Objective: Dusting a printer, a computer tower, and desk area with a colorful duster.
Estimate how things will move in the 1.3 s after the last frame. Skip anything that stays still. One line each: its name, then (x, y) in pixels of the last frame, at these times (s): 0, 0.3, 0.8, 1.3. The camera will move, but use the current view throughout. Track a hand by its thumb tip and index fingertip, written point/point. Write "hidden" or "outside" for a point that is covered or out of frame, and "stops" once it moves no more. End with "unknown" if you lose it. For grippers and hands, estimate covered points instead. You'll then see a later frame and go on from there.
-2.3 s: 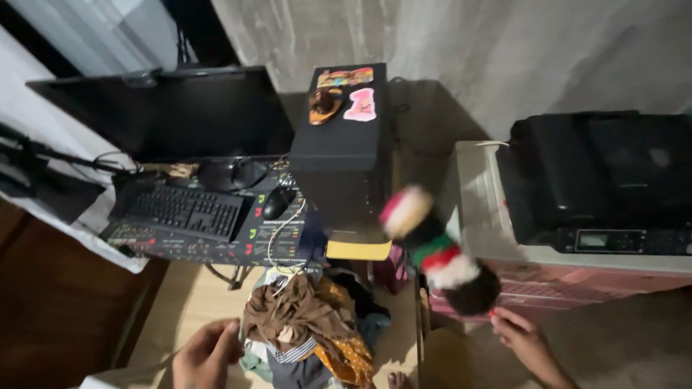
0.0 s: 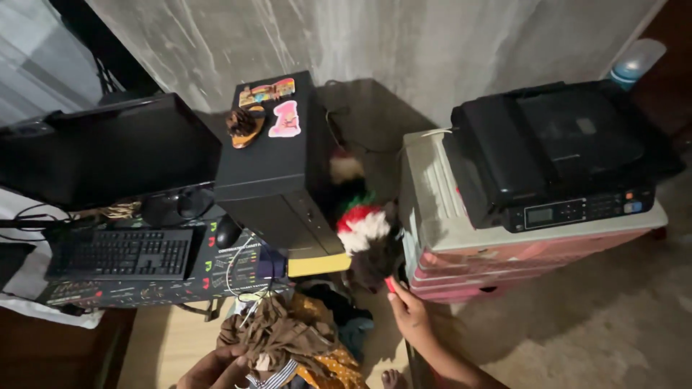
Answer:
multicolored feather duster: (360, 221) (438, 231) (408, 341) (323, 381)
left hand: (243, 361)/(242, 352) (237, 367)/(237, 359) outside/(233, 388) outside
right hand: (392, 295)/(392, 279) (460, 307)/(459, 294) (376, 370)/(381, 373) (391, 361)/(385, 350)

